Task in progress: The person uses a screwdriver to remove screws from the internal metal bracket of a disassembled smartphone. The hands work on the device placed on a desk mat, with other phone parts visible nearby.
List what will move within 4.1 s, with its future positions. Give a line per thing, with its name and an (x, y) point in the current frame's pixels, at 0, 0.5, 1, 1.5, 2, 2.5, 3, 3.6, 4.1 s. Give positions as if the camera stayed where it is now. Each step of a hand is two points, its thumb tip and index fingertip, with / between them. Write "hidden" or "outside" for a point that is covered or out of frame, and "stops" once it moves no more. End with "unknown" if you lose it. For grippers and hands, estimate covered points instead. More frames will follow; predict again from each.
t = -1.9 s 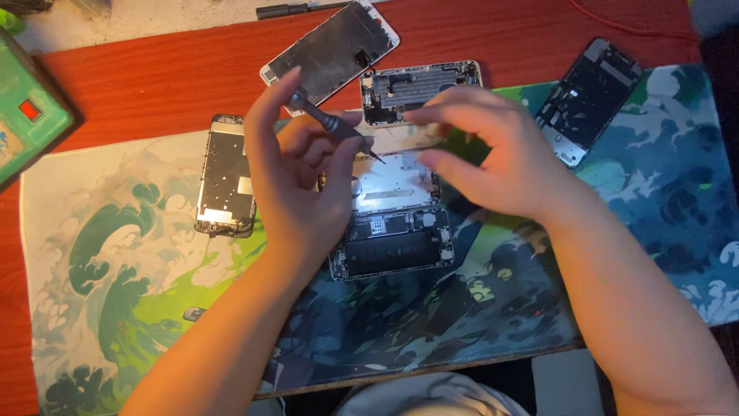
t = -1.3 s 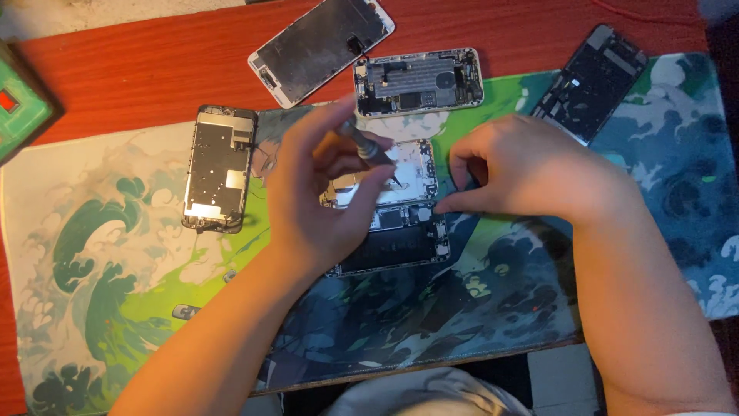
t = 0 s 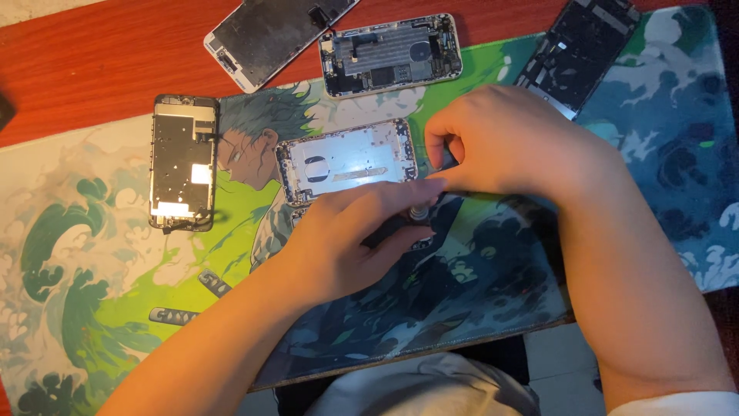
silver precision screwdriver: (419, 211) (387, 180) (354, 148) (320, 115) (330, 120) (324, 120) (331, 125) (343, 135) (351, 142)
left hand: (427, 233)/(433, 188) (448, 271)/(453, 281) (417, 222)/(469, 216) (341, 131)/(298, 65) (350, 143)/(319, 75) (346, 141)/(304, 76) (352, 148)/(311, 81) (357, 150)/(327, 99) (360, 154)/(338, 105)
right hand: (429, 187)/(448, 170) (435, 185)/(450, 173) (425, 187)/(451, 170) (409, 184)/(448, 170) (388, 176)/(384, 155) (385, 156)/(384, 149) (376, 179)/(374, 156) (371, 172)/(378, 160) (366, 170)/(379, 159)

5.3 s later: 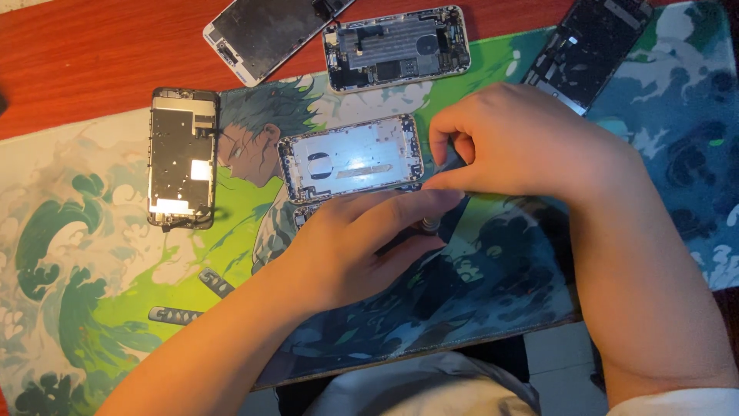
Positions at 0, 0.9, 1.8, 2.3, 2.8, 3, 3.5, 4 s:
silver precision screwdriver: (428, 223) hidden (339, 131) (348, 139) (347, 138) (344, 134) (341, 127) (338, 126)
left hand: (438, 243)/(448, 199) (458, 273)/(469, 288) (367, 153)/(311, 90) (375, 159)/(319, 98) (371, 155)/(325, 94) (367, 149)/(322, 87) (363, 149)/(320, 74) (360, 148)/(319, 74)
right hand: (432, 190)/(455, 167) (432, 193)/(454, 163) (411, 195)/(407, 162) (391, 181)/(398, 175) (388, 181)/(394, 171) (388, 177)/(391, 167) (391, 162)/(397, 158) (393, 159)/(393, 155)

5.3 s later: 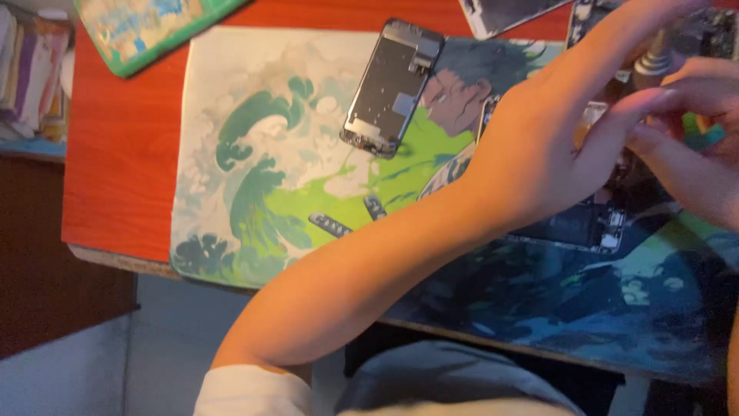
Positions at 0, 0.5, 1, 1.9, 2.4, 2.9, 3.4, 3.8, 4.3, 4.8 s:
silver precision screwdriver: (652, 64) (601, 93) (541, 129) (556, 157) (556, 160) (556, 163) (517, 76) (523, 89) (532, 104) (539, 106)
left hand: (646, 50)/outside (600, 115)/(625, 42) (547, 164)/(562, 92) (551, 170)/(590, 131) (561, 177)/(583, 179) (548, 172)/(592, 137) (519, 102)/(529, 29) (524, 115)/(538, 44) (532, 127)/(547, 62) (542, 127)/(544, 67)
right hand: (632, 105)/(652, 83) (578, 145)/(578, 132) (548, 200)/(577, 191) (532, 185)/(582, 188) (547, 189)/(574, 189) (523, 180)/(576, 187) (559, 137)/(597, 154) (566, 130)/(564, 123) (533, 156)/(532, 140) (520, 149)/(526, 144)

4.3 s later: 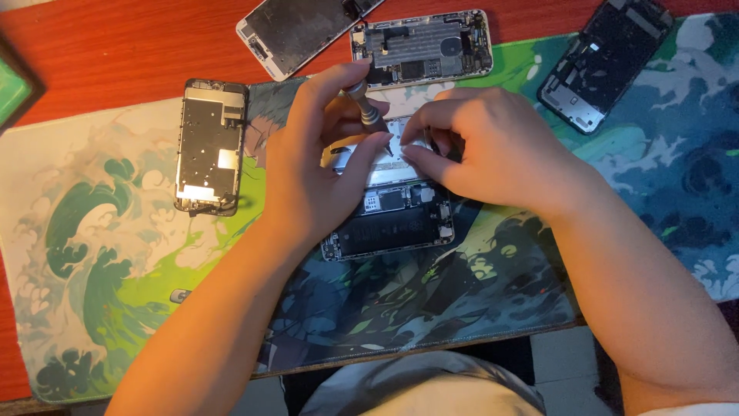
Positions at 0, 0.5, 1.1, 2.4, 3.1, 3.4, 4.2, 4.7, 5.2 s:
silver precision screwdriver: (369, 117) (367, 122) (351, 107) (358, 113) (362, 118) (362, 118) (383, 135) (445, 210) (449, 212)
left hand: (384, 138)/(362, 74) (383, 140)/(352, 84) (370, 124)/(333, 66) (376, 133)/(348, 71) (382, 138)/(348, 75) (383, 140)/(345, 80) (402, 157)/(371, 96) (455, 229)/(458, 181) (456, 232)/(463, 189)
right hand: (406, 160)/(405, 142) (392, 156)/(399, 148) (416, 131)/(422, 126) (398, 161)/(394, 140) (390, 160)/(394, 154) (389, 161)/(393, 154) (443, 165)/(468, 164) (456, 182)/(475, 174) (455, 181)/(478, 174)

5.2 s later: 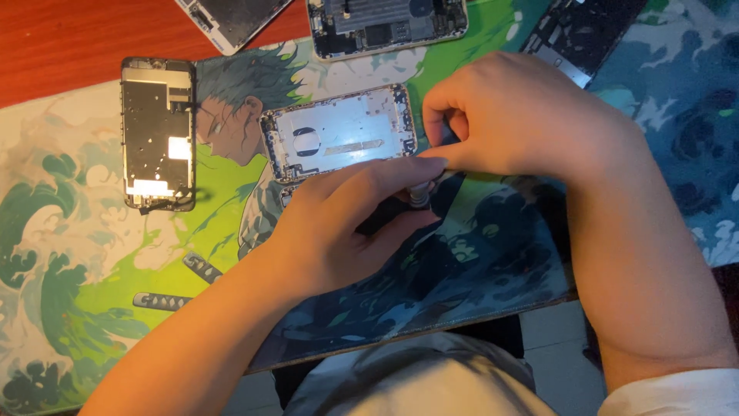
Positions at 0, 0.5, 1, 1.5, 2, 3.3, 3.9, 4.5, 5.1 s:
silver precision screwdriver: (419, 196) (420, 201) (420, 207) (417, 201) (330, 139) (335, 138) (330, 134) (419, 207) (421, 207)
left hand: (429, 217)/(431, 170) (431, 220)/(435, 174) (433, 225)/(438, 180) (429, 216)/(423, 176) (357, 164)/(288, 109) (356, 164)/(295, 109) (354, 160)/(286, 105) (433, 224)/(432, 181) (432, 223)/(439, 183)
right hand: (430, 160)/(454, 152) (424, 167)/(448, 151) (414, 173)/(449, 153) (412, 164)/(434, 152) (388, 165)/(387, 157) (386, 159)/(390, 154) (401, 174)/(379, 130) (424, 173)/(447, 150) (423, 175)/(446, 150)

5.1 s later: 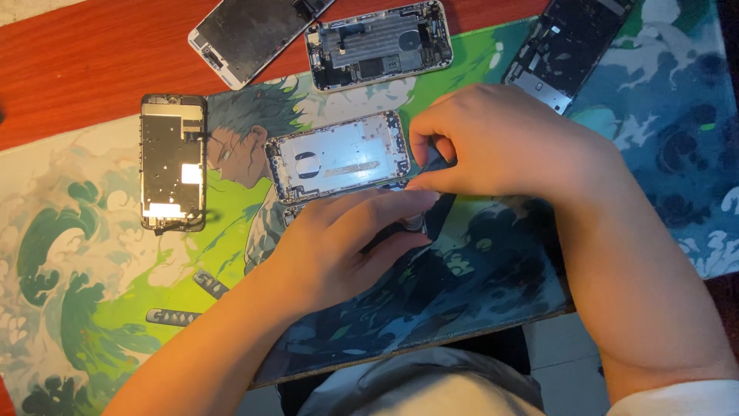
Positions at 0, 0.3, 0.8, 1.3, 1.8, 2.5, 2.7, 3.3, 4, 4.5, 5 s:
silver precision screwdriver: (411, 222) hidden hidden hidden (353, 158) (320, 139) (321, 141) (339, 150) (351, 155) (367, 169) (356, 160)
left hand: (422, 237)/(426, 199) (437, 256)/(446, 264) (434, 251)/(445, 266) (416, 237)/(454, 239) (370, 178)/(331, 118) (345, 154)/(281, 95) (347, 157)/(282, 100) (359, 165)/(313, 110) (372, 172)/(342, 112) (382, 186)/(374, 136) (375, 182)/(346, 123)
right hand: (417, 191)/(437, 167) (416, 191)/(439, 166) (417, 191)/(436, 164) (434, 183)/(433, 163) (413, 190)/(424, 160) (385, 184)/(389, 179) (379, 183)/(389, 178) (382, 188)/(386, 184) (414, 191)/(434, 162) (414, 189)/(436, 163) (400, 209)/(398, 187)

